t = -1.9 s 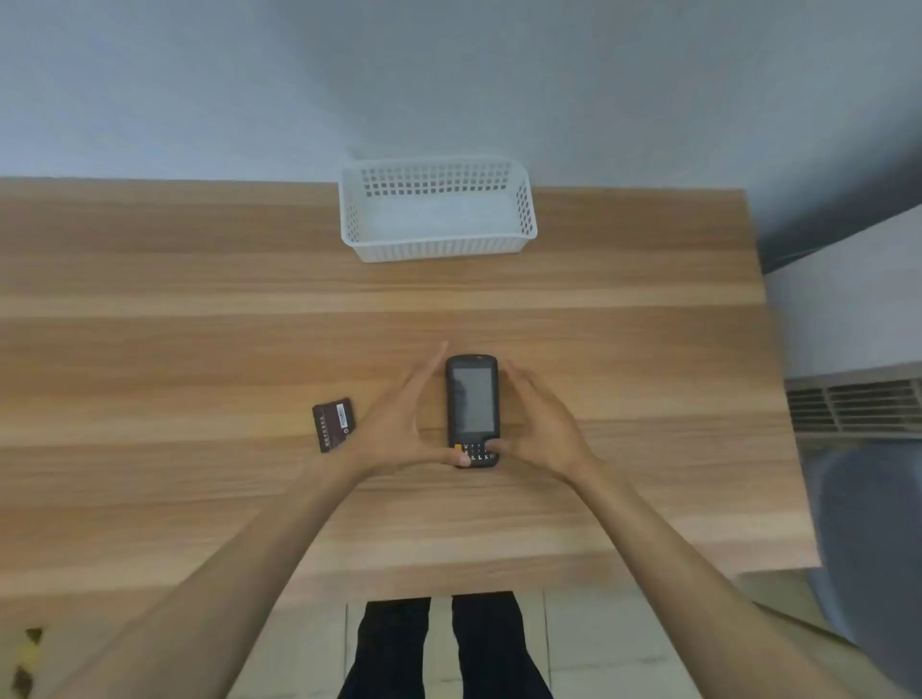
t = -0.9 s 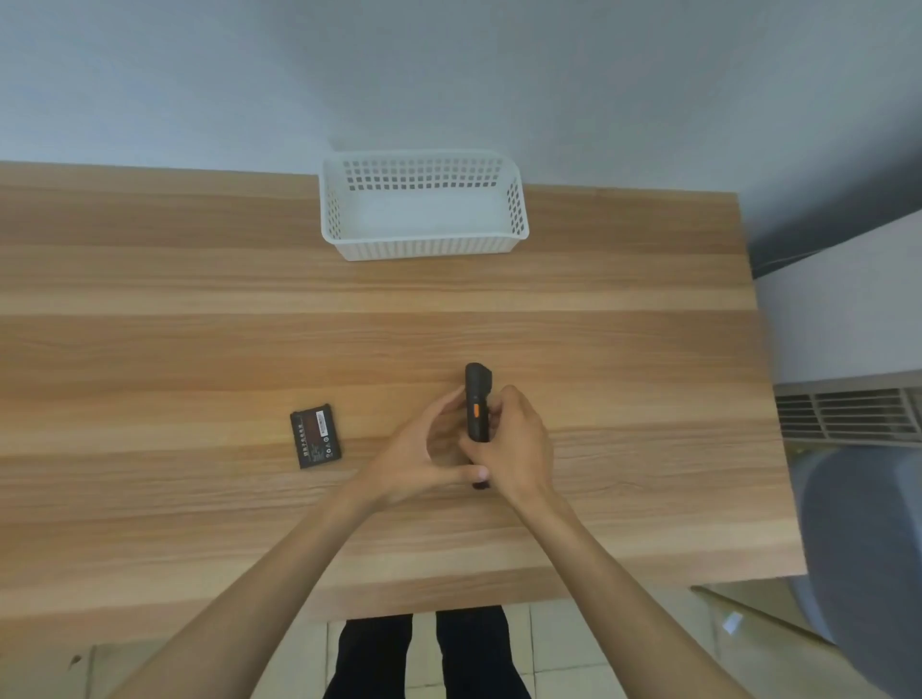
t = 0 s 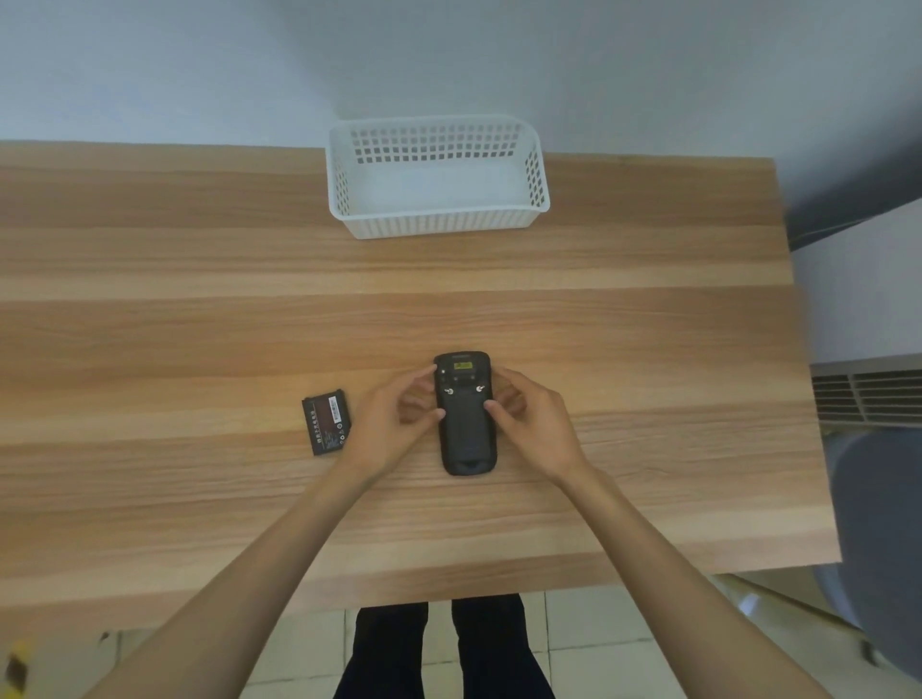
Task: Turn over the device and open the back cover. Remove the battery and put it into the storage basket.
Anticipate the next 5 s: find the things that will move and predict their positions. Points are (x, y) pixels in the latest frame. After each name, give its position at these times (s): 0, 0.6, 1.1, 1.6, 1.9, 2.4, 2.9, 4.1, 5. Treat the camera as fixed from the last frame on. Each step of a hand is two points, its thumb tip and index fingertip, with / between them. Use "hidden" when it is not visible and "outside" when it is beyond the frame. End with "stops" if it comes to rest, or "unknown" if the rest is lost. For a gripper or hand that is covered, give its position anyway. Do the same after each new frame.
black plastic back cover: (467, 428) (466, 425) (466, 424) (467, 427) (463, 429) (454, 427) (466, 455) (575, 407) (575, 407)
left hand: (441, 413)/(437, 364) (444, 389)/(442, 349) (447, 383)/(442, 353) (446, 383)/(444, 354) (441, 386)/(442, 351) (441, 385)/(442, 352) (444, 385)/(442, 352) (443, 386)/(440, 349) (461, 456)/(442, 369)
right hand: (486, 402)/(486, 361) (484, 387)/(490, 359) (481, 385)/(490, 374) (482, 393)/(483, 376) (463, 422)/(467, 386) (437, 421)/(472, 384) (477, 451)/(478, 421) (506, 430)/(509, 391) (485, 454)/(490, 407)

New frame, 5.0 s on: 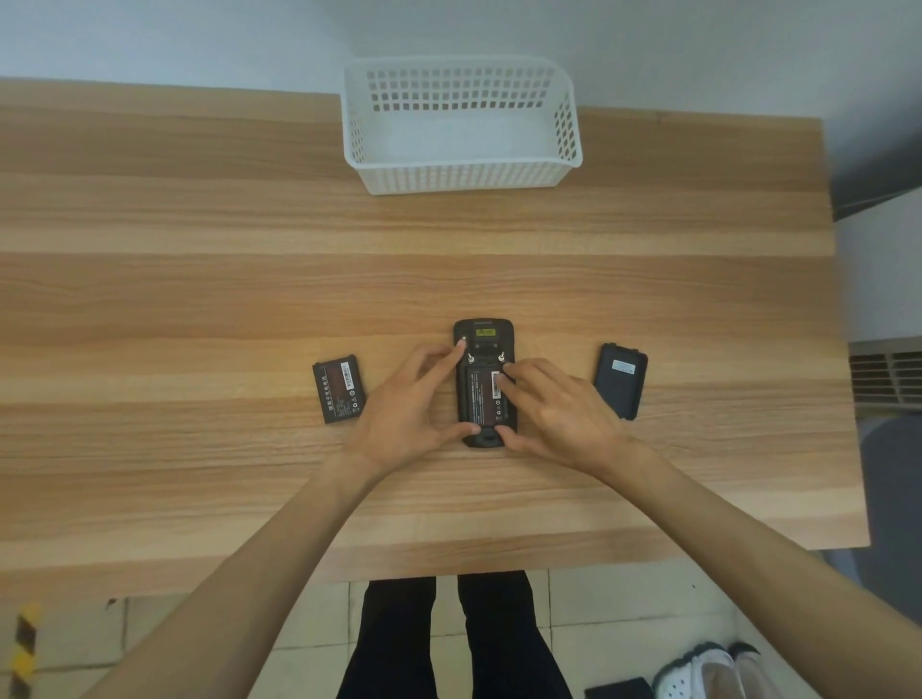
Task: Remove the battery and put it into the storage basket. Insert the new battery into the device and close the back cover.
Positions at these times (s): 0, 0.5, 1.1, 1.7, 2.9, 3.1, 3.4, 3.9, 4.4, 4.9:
black rectangular labeled battery: (487, 396) (486, 394) (516, 307) (535, 115) (522, 141) stops
black rectangular labeled battery: (340, 389) (340, 389) (340, 389) (340, 389) (340, 389) (341, 389) (342, 389) (338, 380) (453, 418) (492, 419)
left hand: (480, 428)/(461, 336) (482, 423)/(462, 351) (479, 388)/(463, 351) (467, 408)/(459, 352) (405, 393)/(402, 368) (366, 406)/(333, 358) (360, 425)/(326, 363) (361, 412)/(326, 356) (466, 456)/(450, 386) (487, 462)/(472, 388)
right hand: (504, 426)/(511, 378) (505, 423)/(507, 380) (525, 308)/(527, 302) (557, 101)/(551, 109) (583, 231)/(559, 223) (591, 286)/(568, 275) (582, 319)/(561, 307) (564, 377)/(543, 357) (481, 445)/(488, 376) (496, 460)/(504, 386)

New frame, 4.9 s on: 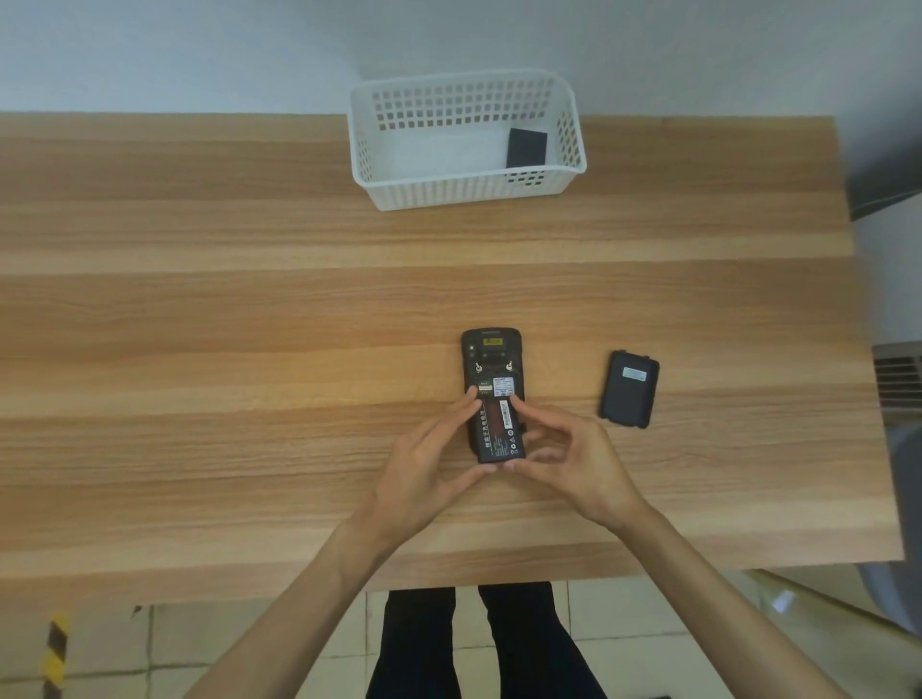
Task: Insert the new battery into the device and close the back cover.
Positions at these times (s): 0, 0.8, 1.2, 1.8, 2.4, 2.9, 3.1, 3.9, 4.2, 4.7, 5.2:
black plastic back cover: (630, 389) (630, 389) (630, 389) (630, 389) (632, 385) (627, 387) (623, 366) (498, 388) (493, 384) (495, 406) (495, 405)
black rectangular labeled battery: (498, 428) (500, 415) (500, 406) (500, 402) (494, 415) (494, 415) (494, 415) (494, 415) (494, 415) hidden hidden
left hand: (496, 472)/(479, 397) (487, 449)/(476, 400) (488, 440)/(477, 396) (484, 405)/(480, 382) (477, 403)/(477, 382) (459, 408)/(469, 384) (454, 397)/(458, 379) (477, 382)/(478, 363) (481, 380)/(482, 363) (478, 407)/(480, 392) (478, 407)/(475, 379)
right hand: (505, 470)/(512, 395) (505, 447)/(510, 390) (503, 441)/(507, 391) (506, 431)/(506, 394) (612, 371)/(622, 355) (614, 402)/(650, 394) (619, 379)/(645, 375) (548, 366)/(526, 343) (515, 376)/(510, 331) (515, 404)/(511, 378) (514, 404)/(511, 369)

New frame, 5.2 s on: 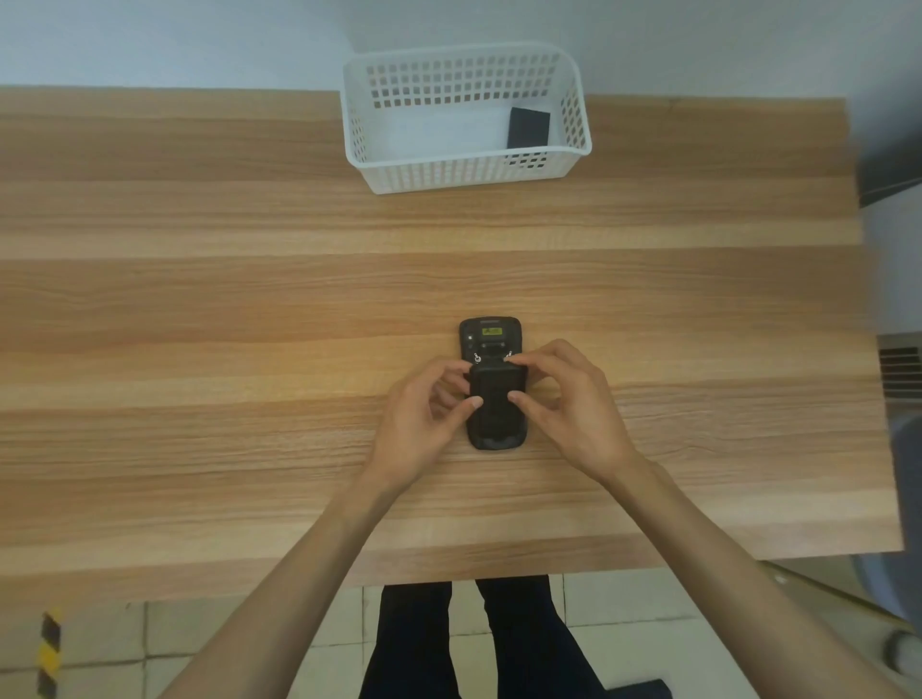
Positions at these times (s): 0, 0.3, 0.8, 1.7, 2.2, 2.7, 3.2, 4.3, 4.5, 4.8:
left hand: (477, 399)/(474, 371) (476, 399)/(471, 360) (472, 398)/(472, 372) (478, 362)/(474, 354) (477, 364)/(469, 350) (479, 362)/(468, 358) (473, 370)/(461, 369) (474, 395)/(465, 386) (476, 403)/(465, 385) (480, 425)/(471, 402)
right hand: (514, 396)/(511, 360) (508, 392)/(505, 350) (504, 398)/(501, 364) (511, 373)/(509, 351) (510, 373)/(510, 348) (510, 368)/(513, 352) (509, 368)/(523, 360) (512, 392)/(522, 361) (511, 396)/(521, 358) (508, 419)/(521, 358)

